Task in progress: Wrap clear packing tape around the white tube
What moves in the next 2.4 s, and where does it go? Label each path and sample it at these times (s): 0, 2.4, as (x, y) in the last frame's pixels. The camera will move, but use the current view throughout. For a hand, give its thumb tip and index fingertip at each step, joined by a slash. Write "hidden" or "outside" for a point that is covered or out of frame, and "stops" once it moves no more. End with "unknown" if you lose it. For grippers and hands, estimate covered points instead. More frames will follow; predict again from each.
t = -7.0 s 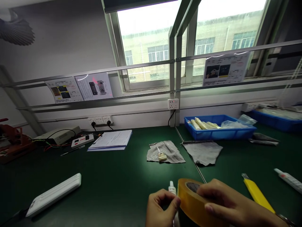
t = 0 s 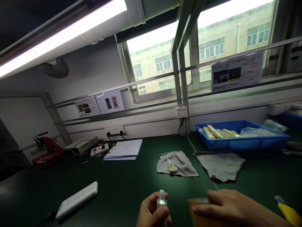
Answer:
roll of yellowish clear packing tape: (207, 213) (202, 209)
right hand: (214, 226)/(191, 210) outside/(196, 192)

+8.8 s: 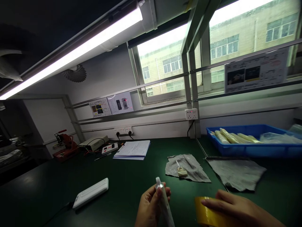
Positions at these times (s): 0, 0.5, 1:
left hand: (160, 186)/(164, 184) (163, 194)/(168, 193) (169, 192)/(165, 192)

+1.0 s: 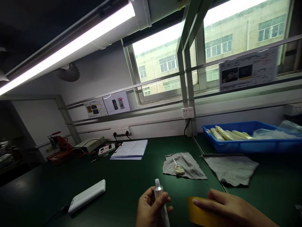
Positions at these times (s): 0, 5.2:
left hand: (166, 191)/(162, 191) (162, 186)/(160, 185)

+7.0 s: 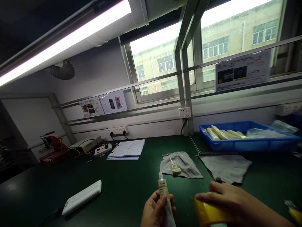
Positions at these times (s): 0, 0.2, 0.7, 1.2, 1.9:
roll of yellowish clear packing tape: (214, 211) (214, 212) (213, 213) (211, 219) (210, 217)
left hand: (167, 193)/(166, 194) (167, 191)/(167, 191) (167, 193)/(171, 192) (176, 206)/(175, 194) (176, 200)/(173, 199)
right hand: (220, 217)/(196, 197) (222, 217)/(197, 197) (224, 220)/(196, 199) outside/(191, 207) (222, 224)/(188, 195)

